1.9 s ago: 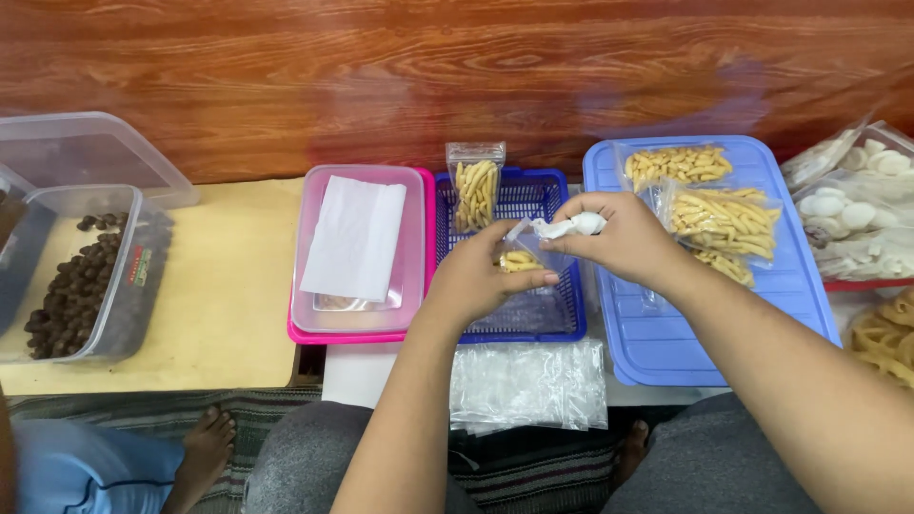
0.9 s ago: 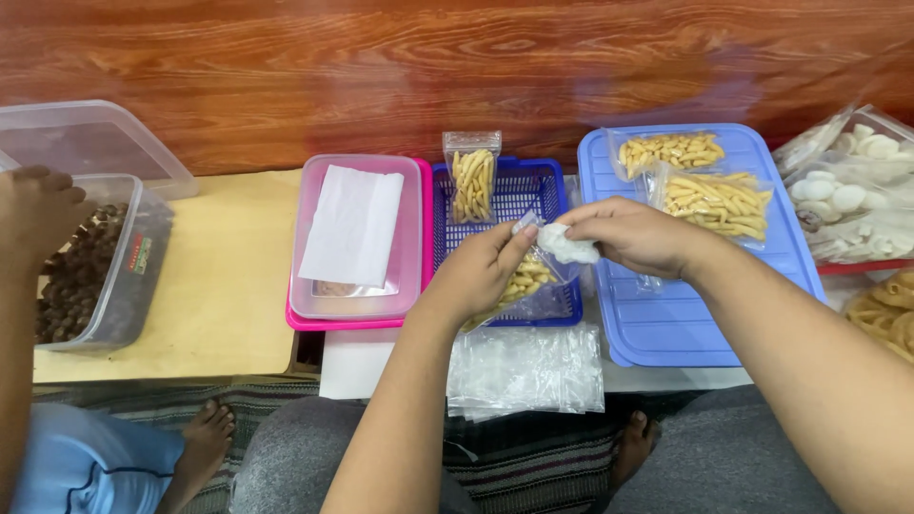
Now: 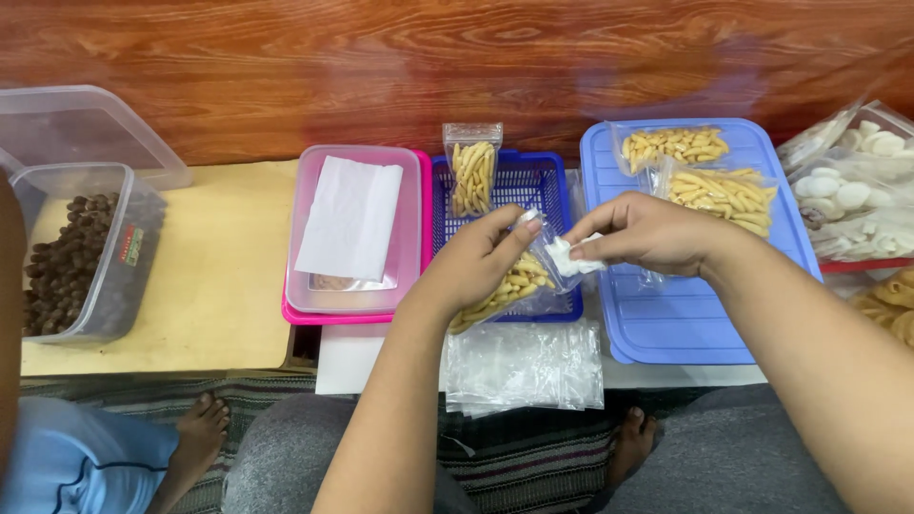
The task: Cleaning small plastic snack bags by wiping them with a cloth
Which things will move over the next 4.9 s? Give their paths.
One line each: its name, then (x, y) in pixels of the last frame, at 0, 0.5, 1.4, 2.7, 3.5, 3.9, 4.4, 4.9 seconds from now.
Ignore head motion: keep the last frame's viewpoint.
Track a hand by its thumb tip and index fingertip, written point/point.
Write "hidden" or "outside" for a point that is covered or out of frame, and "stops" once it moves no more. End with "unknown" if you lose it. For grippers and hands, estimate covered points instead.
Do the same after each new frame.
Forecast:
crumpled white cloth: (574, 256) (574, 257) (567, 260) (559, 209) (528, 250) (543, 221) (508, 216) (501, 223)
clear bag of yellow snack sticks: (508, 283) (509, 282) (509, 284) (511, 272) (502, 259) (526, 276) (514, 263) (495, 230)
left hand: (531, 226)/(531, 241) (529, 229)/(531, 238) (534, 232)/(537, 242) (531, 220)/(527, 236) (466, 171)/(487, 179) (518, 203)/(529, 194) (475, 190)/(476, 162) (451, 187)/(451, 160)
right hand: (571, 258)/(558, 250) (566, 258)/(557, 243) (564, 255)/(556, 248) (572, 198)/(572, 175) (511, 259)/(499, 234) (513, 230)/(520, 191) (516, 238)/(492, 213) (506, 248)/(478, 212)

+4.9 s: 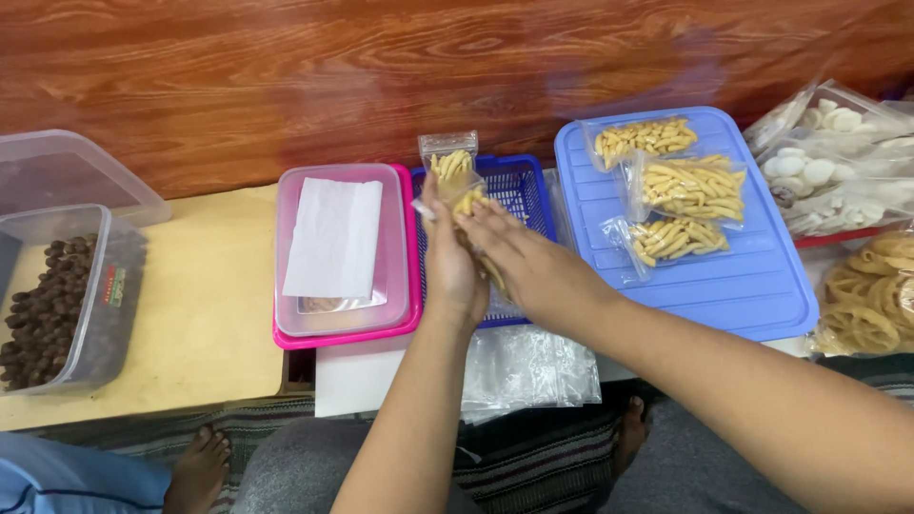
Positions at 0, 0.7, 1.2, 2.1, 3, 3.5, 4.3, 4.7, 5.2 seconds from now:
crumpled white cloth: (483, 232) (476, 241) (481, 250) (492, 267) (492, 259) (510, 240) (512, 241) (522, 256) (559, 214)
clear bag of yellow snack sticks: (478, 240) (469, 240) (471, 235) (455, 227) (454, 241) (482, 252) (521, 281) (529, 279) (525, 256)
left hand: (430, 201)/(428, 174) (425, 212)/(417, 186) (442, 205)/(449, 182) (403, 206)/(424, 181) (398, 213)/(413, 206) (422, 217)/(440, 211) (487, 214)/(500, 195) (489, 225)/(519, 213) (510, 214)/(494, 199)
right hand: (490, 256)/(459, 224) (484, 266)/(466, 215) (462, 313)/(464, 221) (477, 319)/(479, 228) (473, 302)/(479, 226) (502, 246)/(488, 215) (482, 247)/(485, 188) (512, 213)/(498, 170) (548, 167)/(553, 201)

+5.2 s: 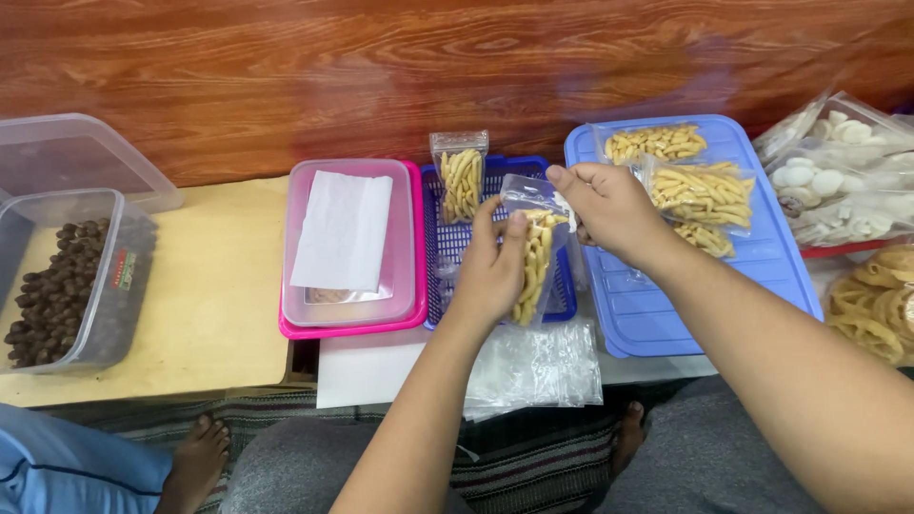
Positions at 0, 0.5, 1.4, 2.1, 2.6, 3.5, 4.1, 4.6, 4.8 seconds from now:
crumpled white cloth: (567, 214) (582, 188) (539, 198) (538, 179) (523, 214) (493, 228) (515, 206) (537, 201) (572, 198)
clear bag of yellow snack sticks: (531, 254) (522, 254) (533, 268) (538, 259) (514, 254) (509, 259) (538, 267) (563, 273) (587, 279)
left hand: (518, 212)/(503, 197) (548, 240)/(512, 186) (538, 238)/(541, 207) (528, 219)/(538, 194) (484, 208)/(499, 182) (457, 225)/(511, 209) (501, 225)/(529, 216) (550, 238)/(545, 211) (596, 259)/(562, 231)
right hand: (558, 167)/(561, 202) (591, 147)/(574, 168) (541, 208)/(538, 176) (552, 182)/(544, 178) (532, 216)/(522, 209) (515, 232)/(494, 228) (536, 211)/(518, 207) (553, 202)/(538, 198) (587, 201)/(573, 195)

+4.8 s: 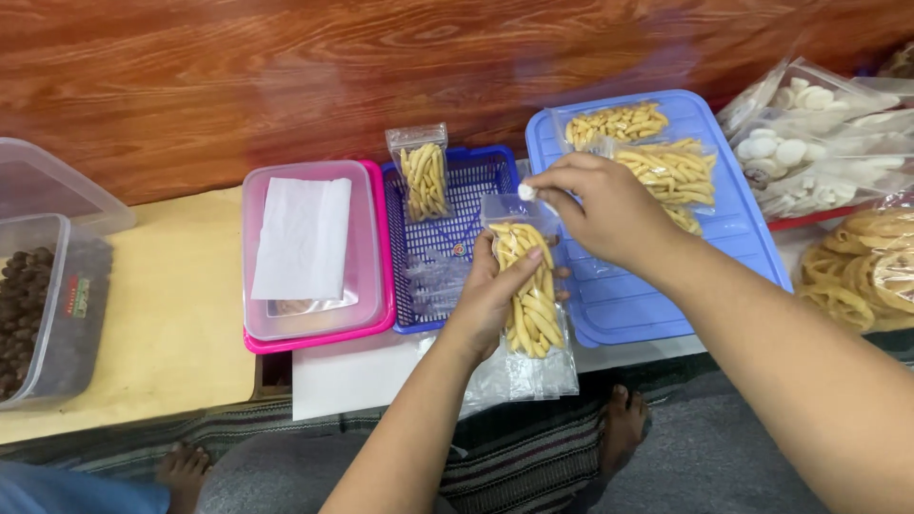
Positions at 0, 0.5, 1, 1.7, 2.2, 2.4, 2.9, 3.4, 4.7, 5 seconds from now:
crumpled white cloth: (527, 190) (659, 154) (675, 150) (542, 181) (459, 177) (444, 167) (447, 176) (477, 164) (507, 171) (506, 174)
clear bag of yellow snack sticks: (527, 281) (725, 275) (784, 262) (647, 277) stops
clear bag of yellow snack sticks: (421, 174) (421, 174) (421, 174) (421, 174) (421, 174) (439, 176) (419, 188) (422, 178) (456, 207) (455, 210)
left hand: (551, 253)/(523, 224) (676, 317)/(678, 240) (704, 275)/(709, 232) (484, 255)/(460, 227) (420, 244)/(390, 237) (423, 241)/(393, 237) (430, 221)/(373, 188) (444, 212)/(414, 136) (461, 243)/(459, 150) (460, 245)/(458, 152)
right hand: (543, 191)/(528, 187) (673, 157)/(663, 142) (691, 155)/(681, 138) (546, 176)/(529, 175) (458, 173)/(456, 180) (440, 163)/(440, 164) (448, 171)/(442, 171) (477, 155)/(468, 154) (491, 184)/(501, 152) (487, 188)/(498, 166)

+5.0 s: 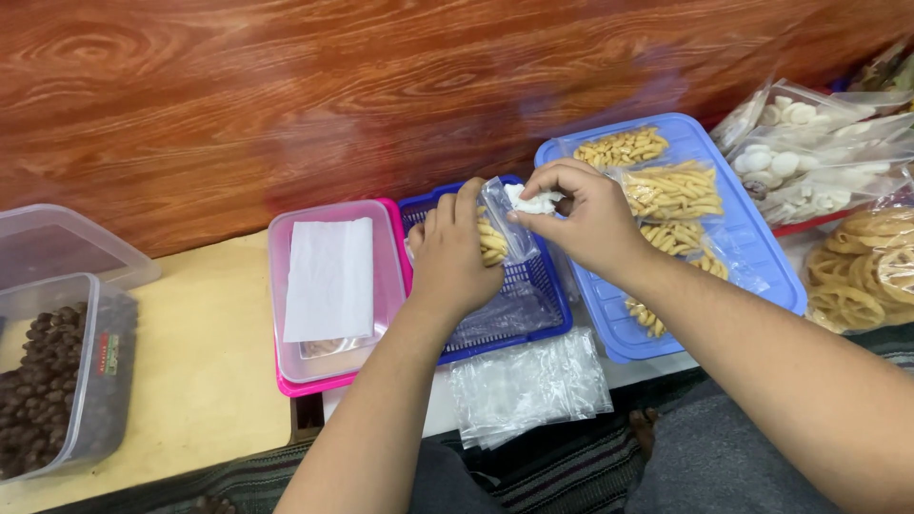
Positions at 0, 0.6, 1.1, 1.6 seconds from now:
crumpled white cloth: (531, 200) (518, 213) stops
right hand: (514, 214)/(523, 193) (519, 228)/(513, 196) (516, 228)/(517, 209) (518, 226)/(503, 205)

